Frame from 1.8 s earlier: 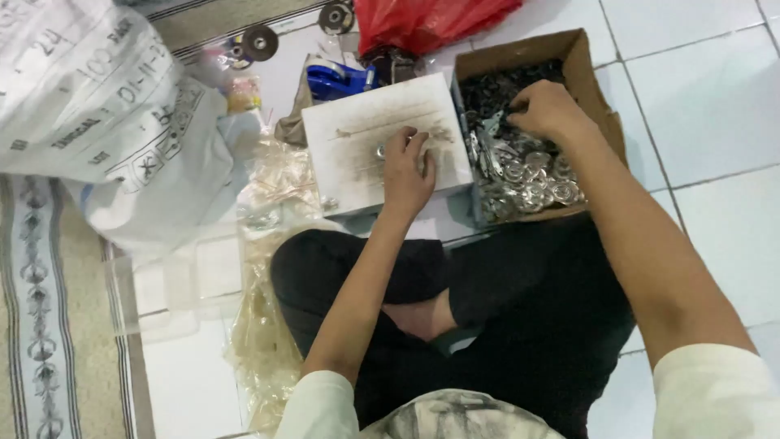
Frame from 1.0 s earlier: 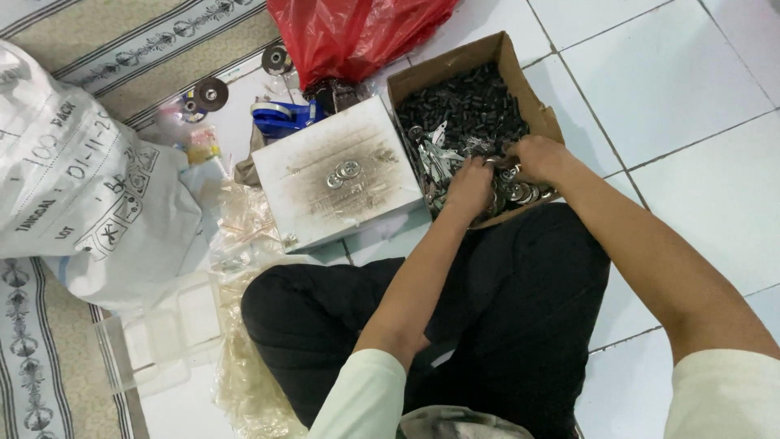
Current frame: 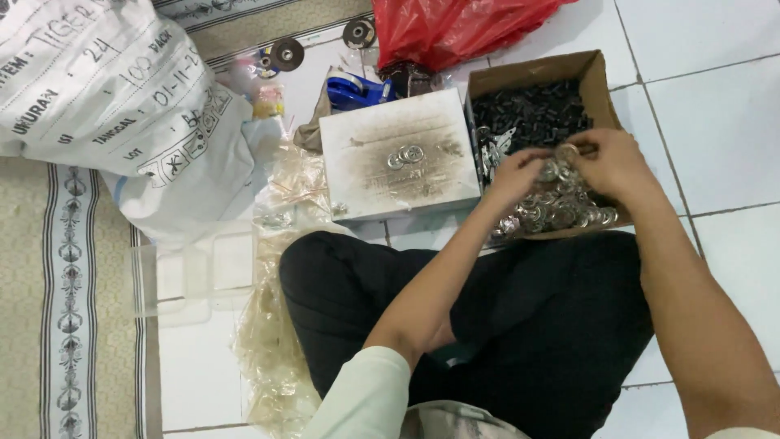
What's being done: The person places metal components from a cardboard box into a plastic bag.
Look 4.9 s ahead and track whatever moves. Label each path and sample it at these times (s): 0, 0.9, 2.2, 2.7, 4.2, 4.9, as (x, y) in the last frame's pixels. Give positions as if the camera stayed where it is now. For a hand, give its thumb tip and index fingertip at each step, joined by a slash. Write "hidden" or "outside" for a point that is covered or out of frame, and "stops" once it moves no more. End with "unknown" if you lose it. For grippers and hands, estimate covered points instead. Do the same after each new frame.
bunch of round silver metal pieces: (406, 156) (409, 152) (414, 153) (414, 153) (419, 153) (417, 144)
left hand: (545, 163)/(555, 155) (392, 156)/(385, 139) (413, 173)/(394, 139) (542, 188)/(547, 181) (407, 144)/(408, 137) (417, 165)/(407, 135)
right hand: (564, 155)/(564, 145) (422, 148)/(421, 132) (452, 156)/(447, 141) (572, 185)/(573, 180) (432, 149)/(434, 159) (414, 161)/(418, 132)

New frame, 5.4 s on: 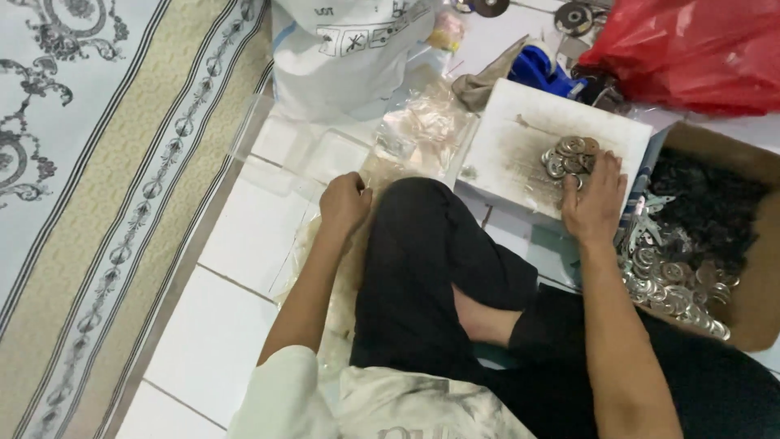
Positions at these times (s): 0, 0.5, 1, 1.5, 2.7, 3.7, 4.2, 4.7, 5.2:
small clear plastic bag: hidden (355, 219) (325, 192) (482, 162) (529, 222) (566, 196) (547, 173) (565, 186) (563, 172)
left hand: (370, 193)/(363, 189) (345, 225)/(349, 232) (302, 186)/(305, 186) (450, 167)/(409, 151) (546, 222)/(543, 211) (552, 205)/(542, 184) (539, 201)/(542, 196) (552, 210)/(548, 197) (549, 204)/(550, 196)
right hand: (566, 175)/(599, 150) (571, 178)/(600, 155) (570, 173)/(580, 153) (533, 216)/(534, 209) (546, 223)/(546, 211) (557, 219)/(580, 181) (552, 210)/(555, 202) (552, 221)/(580, 179) (592, 212)/(600, 196)

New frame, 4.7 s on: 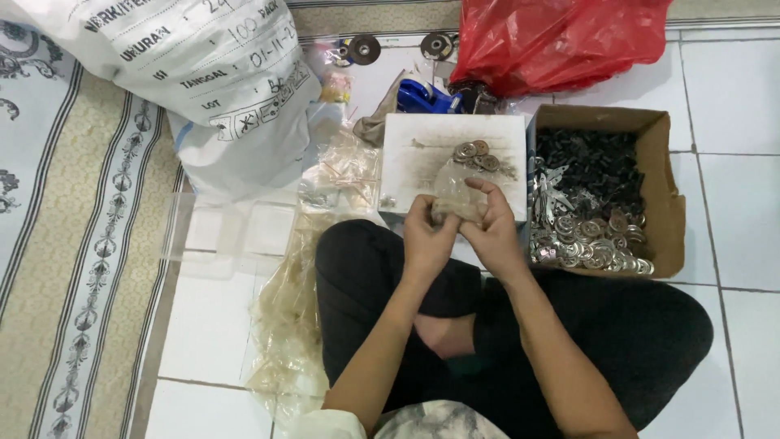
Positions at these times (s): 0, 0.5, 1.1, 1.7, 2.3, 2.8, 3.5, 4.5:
bunch of round silver metal pieces: (475, 157) (475, 157) (475, 157) (475, 157) (463, 162) (463, 162) (460, 163) (465, 149)
small clear plastic bag: (456, 193) (449, 182) (457, 193) (443, 184) (434, 178) (436, 180) (437, 179) (431, 171)
left hand: (454, 216)/(447, 206) (449, 212)/(447, 205) (441, 210)/(434, 198) (440, 202)/(431, 184) (425, 195)/(414, 179) (420, 183)/(421, 177) (426, 179)/(427, 177) (420, 186)/(413, 170)
right hand: (456, 226)/(466, 182) (486, 207)/(485, 192) (461, 219)/(472, 183) (463, 198)/(457, 167) (457, 187)/(459, 161) (477, 158)/(470, 154) (451, 176)/(451, 174) (449, 169)/(447, 156)

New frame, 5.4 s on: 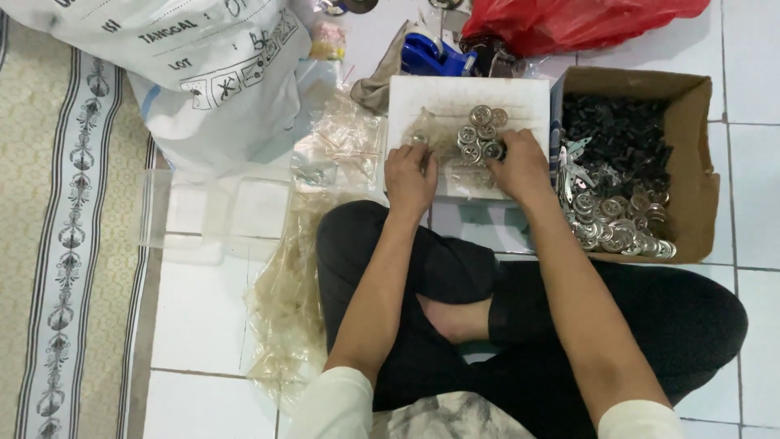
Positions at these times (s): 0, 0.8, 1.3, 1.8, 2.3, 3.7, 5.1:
bunch of round silver metal pieces: (481, 134) (467, 132) (480, 126) (480, 126) (476, 127) (470, 132) (459, 139)
small clear plastic bag: (439, 139) (435, 137) (431, 140) (436, 138) (443, 140) (448, 147) (449, 157)
left hand: (432, 154)/(429, 151) (425, 149)/(426, 145) (424, 147)/(425, 141) (437, 152)/(440, 146) (435, 152)/(438, 146) (424, 128)/(423, 124) (432, 148)/(431, 143)
right hand: (492, 161)/(500, 138) (443, 142)/(447, 142) (432, 157)/(432, 158) (447, 152)/(451, 141) (471, 154)/(478, 131) (483, 133)/(479, 118) (463, 141)/(460, 139)

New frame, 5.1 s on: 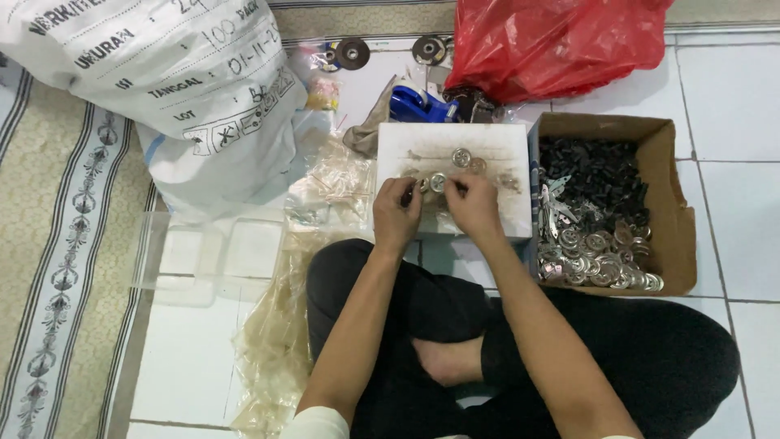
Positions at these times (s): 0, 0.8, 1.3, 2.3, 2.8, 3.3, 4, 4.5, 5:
bunch of round silver metal pieces: (444, 178) (453, 172) (450, 170) (456, 171) (456, 171) (457, 168) (459, 159) (454, 164) (430, 171)
small clear plastic bag: (434, 195) (441, 191) (430, 177) (447, 189) (443, 191) (445, 189) (444, 180) (440, 183) (432, 180)
right hand: (447, 180)/(445, 178) (467, 195)/(472, 187) (431, 189)/(429, 184) (476, 173)/(479, 164) (476, 182)/(481, 161) (475, 177)/(482, 161) (457, 166)/(471, 140) (453, 159)/(467, 150) (444, 180)/(443, 170)

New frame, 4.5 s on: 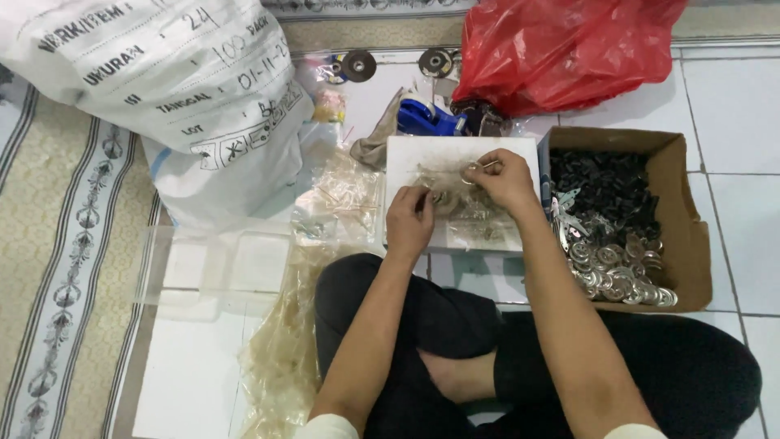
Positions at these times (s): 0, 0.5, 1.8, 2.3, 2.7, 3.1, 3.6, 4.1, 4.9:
bunch of round silver metal pieces: (467, 179) (443, 186) (463, 201) (468, 204) (465, 204) (468, 205) (457, 201) (459, 195) (461, 184)
small clear plastic bag: (453, 199) (445, 195) (464, 212) (468, 211) (465, 212) (472, 213) (465, 215) (459, 209) (470, 202)
left hand: (428, 195)/(429, 192) (436, 190)/(438, 188) (447, 232)/(451, 228) (453, 234)/(456, 225) (464, 240)/(450, 229) (461, 220)/(470, 200) (462, 255)/(458, 232) (449, 241)/(450, 237) (454, 231)/(469, 201)
right hand: (466, 174)/(479, 164) (456, 195)/(455, 184) (473, 217)/(451, 191) (478, 239)/(474, 221) (473, 236)/(478, 231) (483, 246)/(482, 236) (479, 220)/(470, 198) (469, 211)/(461, 190) (479, 262)/(483, 262)

